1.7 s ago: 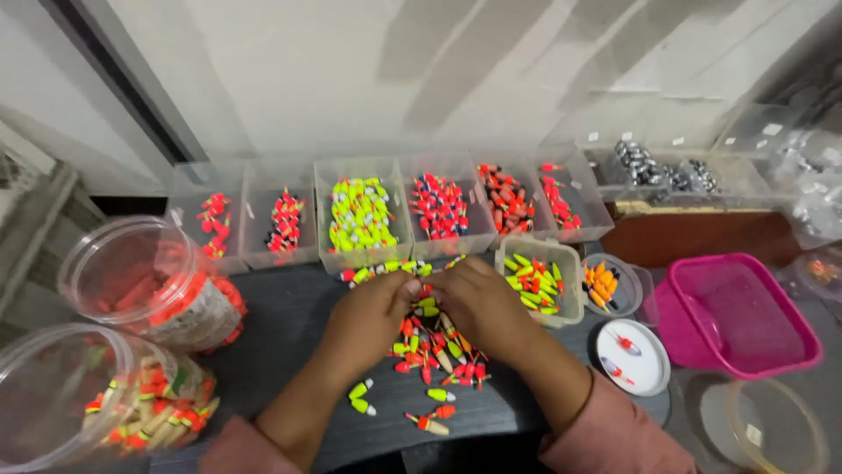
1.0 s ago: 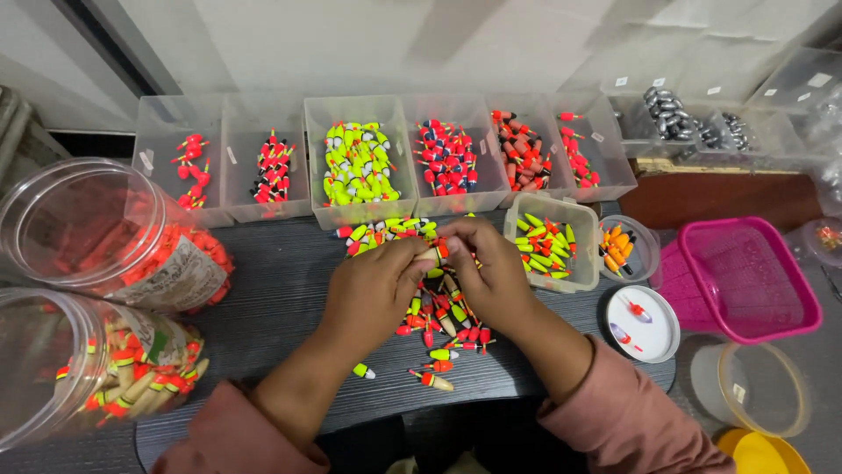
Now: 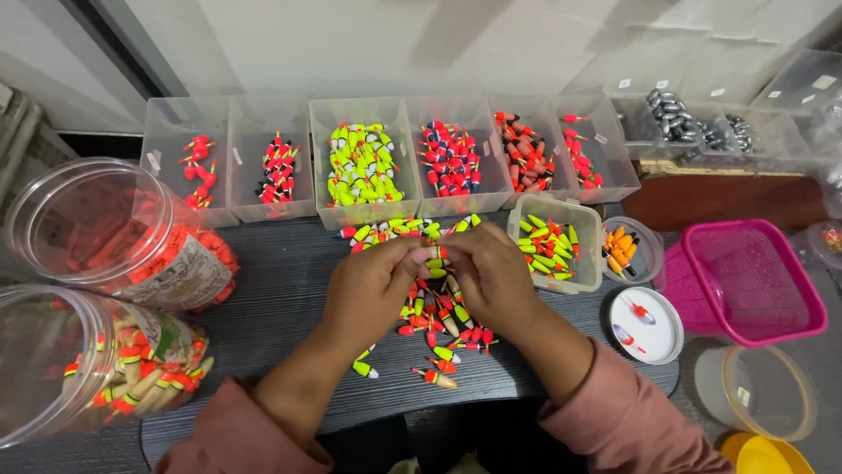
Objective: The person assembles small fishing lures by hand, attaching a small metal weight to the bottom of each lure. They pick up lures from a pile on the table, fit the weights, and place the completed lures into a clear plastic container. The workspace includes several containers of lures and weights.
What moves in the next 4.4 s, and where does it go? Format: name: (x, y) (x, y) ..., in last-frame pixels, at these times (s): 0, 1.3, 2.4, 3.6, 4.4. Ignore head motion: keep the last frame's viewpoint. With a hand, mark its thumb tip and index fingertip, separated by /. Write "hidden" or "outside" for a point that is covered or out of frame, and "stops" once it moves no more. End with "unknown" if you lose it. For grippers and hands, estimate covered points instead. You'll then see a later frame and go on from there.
beige float with red and yellow top: (439, 379) (434, 254) (424, 254) hidden hidden
left hand: (422, 252)/(433, 251) (418, 257)/(418, 260) (403, 241)/(398, 273) (4, 347)/outside (418, 259)/(415, 242)
right hand: (453, 251)/(441, 240) (441, 266)/(443, 246) (427, 264)/(424, 243) (448, 361)/(455, 354) (441, 260)/(436, 248)

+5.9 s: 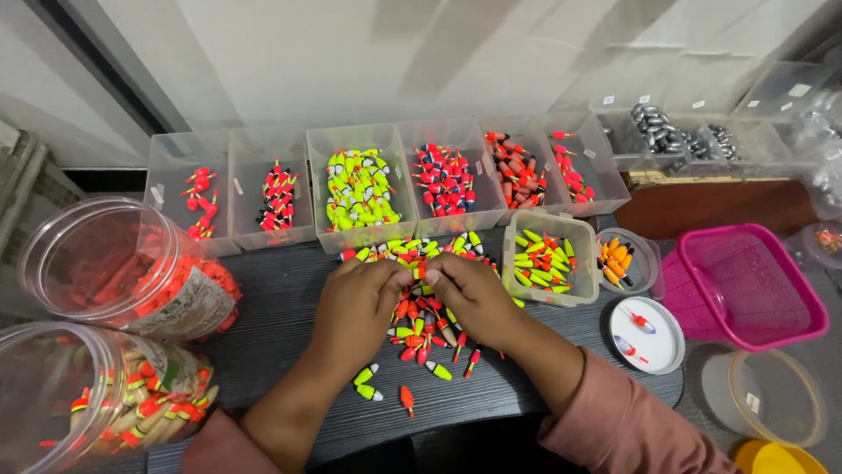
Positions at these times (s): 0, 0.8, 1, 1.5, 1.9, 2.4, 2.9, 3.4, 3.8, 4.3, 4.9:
beige float with red and yellow top: (422, 270) (78, 411) (20, 397) hidden hidden hidden hidden hidden hidden hidden hidden
beige float with red and yellow top: hidden hidden hidden (434, 299) (424, 287) (422, 278) (420, 278) (421, 279) (176, 388) hidden hidden
left hand: (406, 275)/(406, 277) (128, 393)/(84, 387) (43, 398)/outside (409, 298)/(412, 283) (408, 291)/(412, 290) (403, 284)/(404, 291) (400, 281)/(403, 291) (399, 282)/(403, 292) (152, 389)/(180, 440) (308, 359)/(292, 334) (398, 280)/(399, 277)
right hand: (432, 272)/(422, 280) (435, 331)/(443, 325) (441, 345)/(455, 330) (434, 310)/(431, 286) (427, 290)/(415, 279) (424, 289)/(419, 266) (427, 285)/(422, 268) (431, 278)/(423, 273) (401, 286)/(398, 285) (368, 291)/(371, 288) (422, 266)/(416, 262)

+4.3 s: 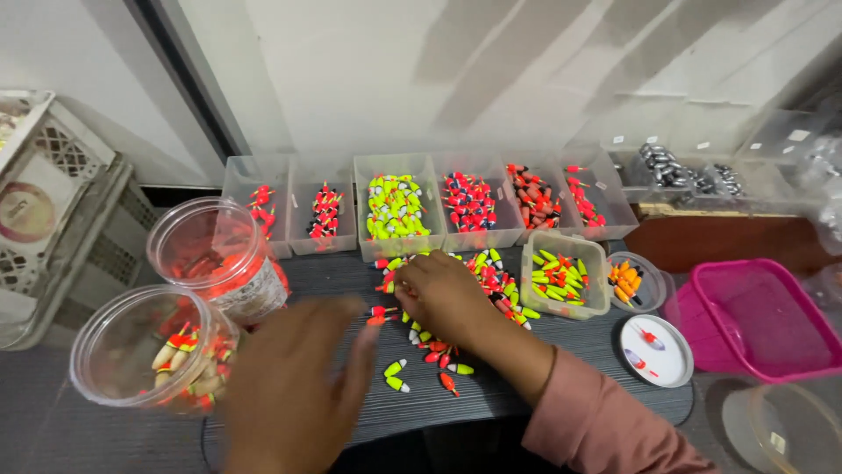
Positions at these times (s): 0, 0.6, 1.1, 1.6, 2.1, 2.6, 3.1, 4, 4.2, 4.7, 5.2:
beige float with red and yellow top: hidden (438, 277) (431, 277) (431, 272) (421, 291) hidden hidden hidden hidden hidden hidden
orange float with black tip: hidden hidden hidden hidden (482, 297) (482, 297) (459, 291) (451, 277) (454, 275) (459, 276) (662, 264)
left hand: (360, 326)/(347, 307) (428, 280)/(428, 279) (418, 273)/(425, 279) (410, 267)/(415, 273) (389, 315)/(387, 312) (357, 367)/(351, 351) (438, 312)/(430, 281) (443, 284)/(440, 281) (437, 281)/(440, 280) (432, 283)/(437, 288) (437, 281)/(438, 267)
right hand: (400, 291)/(403, 289) (449, 270)/(443, 267) (442, 280)/(437, 284) (437, 282)/(432, 270) (505, 243)/(480, 236) (523, 226)/(514, 219) (465, 299)/(471, 286) (463, 269)/(447, 263) (466, 269)/(451, 262) (471, 273)/(456, 263) (677, 269)/(668, 259)

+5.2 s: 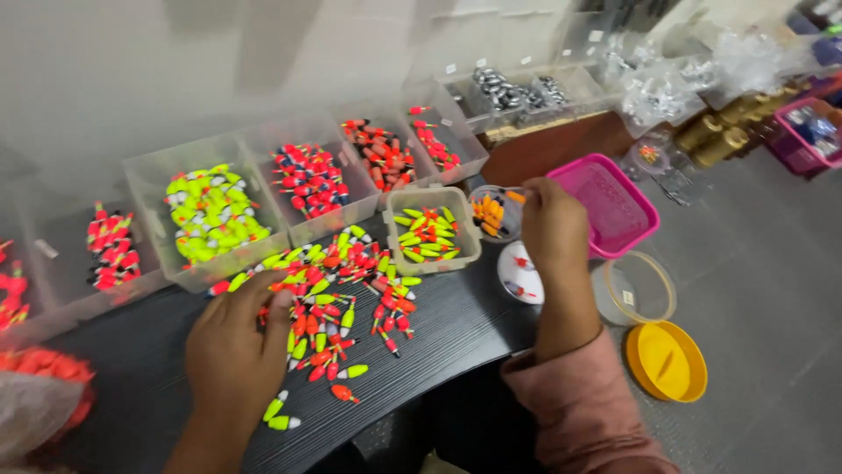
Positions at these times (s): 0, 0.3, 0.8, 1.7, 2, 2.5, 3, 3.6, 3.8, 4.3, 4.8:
orange float with black tip: (516, 198) (512, 204) (506, 216) stops
lilac and red float: hidden hidden (307, 312) (295, 297) (298, 293) (305, 296) (525, 271) (516, 295) stops
left hand: (285, 297)/(284, 278) (266, 293)/(268, 278) (236, 294)/(237, 277) (298, 305)/(292, 291) (294, 298)/(291, 292) (308, 302)/(299, 294) (265, 294)/(269, 286) (257, 299)/(260, 292) (273, 302)/(274, 294) (274, 299)/(269, 286) (271, 297)/(274, 295)
right hand: (530, 197)/(521, 189) (462, 247)/(461, 236) (312, 328)/(317, 308) (307, 281)/(287, 276) (310, 281)/(292, 272) (314, 280)/(298, 272) (537, 269)/(538, 258) (343, 305)/(332, 295) (309, 297)/(309, 282) (302, 283)/(296, 292) (303, 279)/(306, 294)

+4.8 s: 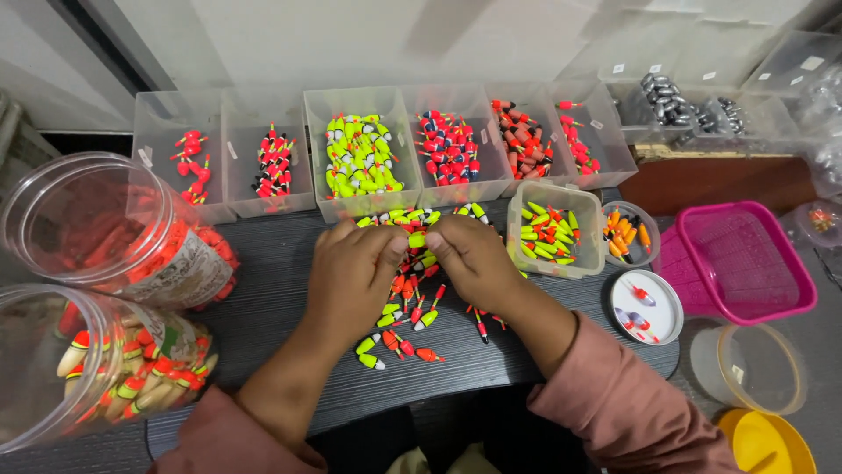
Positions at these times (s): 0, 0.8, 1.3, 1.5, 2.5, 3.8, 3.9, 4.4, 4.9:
neon yellow and white float: (417, 240) (404, 166) hidden hidden hidden hidden hidden hidden hidden
neon yellow and white float: hidden hidden (390, 249) (405, 244) (410, 237) (408, 237) (405, 236) (411, 236) (414, 232)
left hand: (406, 244)/(405, 243) (395, 269)/(377, 263) (391, 264)/(384, 244) (402, 252)/(400, 238) (401, 241)/(397, 237) (410, 245)/(405, 229) (410, 243)/(405, 228) (407, 234)/(402, 232) (407, 233)/(405, 232)
right hand: (433, 236)/(428, 252) (429, 184)/(414, 187) (408, 251)/(403, 246) (420, 235)/(417, 247) (425, 231)/(421, 241) (423, 225)/(422, 237) (421, 226)/(425, 244) (420, 225)/(421, 245) (427, 220)/(425, 241)

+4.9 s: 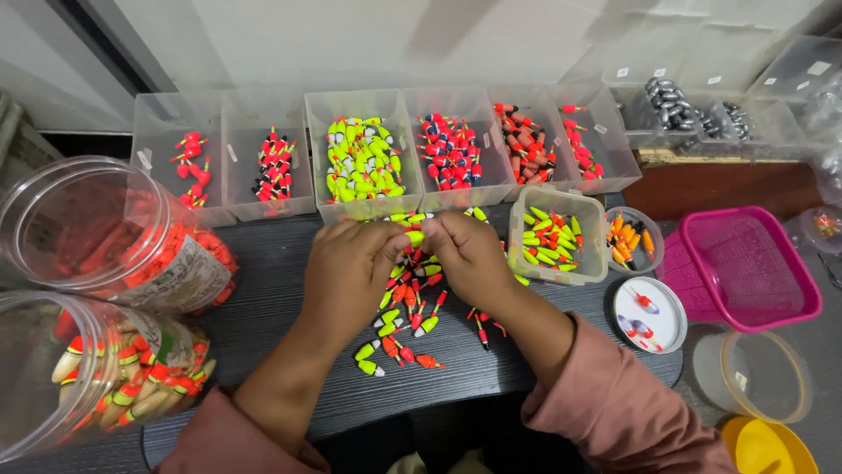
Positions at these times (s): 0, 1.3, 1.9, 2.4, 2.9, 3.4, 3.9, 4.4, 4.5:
neon yellow and white float: (413, 237) (401, 236) (396, 235) (395, 236) hidden hidden hidden hidden hidden
left hand: (406, 238)/(405, 236) (390, 233)/(385, 233) (382, 225)/(379, 237) (383, 225)/(379, 241) (356, 233)/(352, 235) (372, 240)/(370, 230) (372, 248)/(374, 231) (375, 245)/(380, 238) (367, 249)/(367, 239)
right hand: (427, 225)/(425, 246) (417, 233)/(405, 234) (401, 243)/(402, 231) (409, 236)/(405, 243) (411, 208)/(405, 187) (399, 236)/(396, 225) (410, 249)/(408, 229) (400, 250)/(391, 230) (410, 245)/(404, 226)

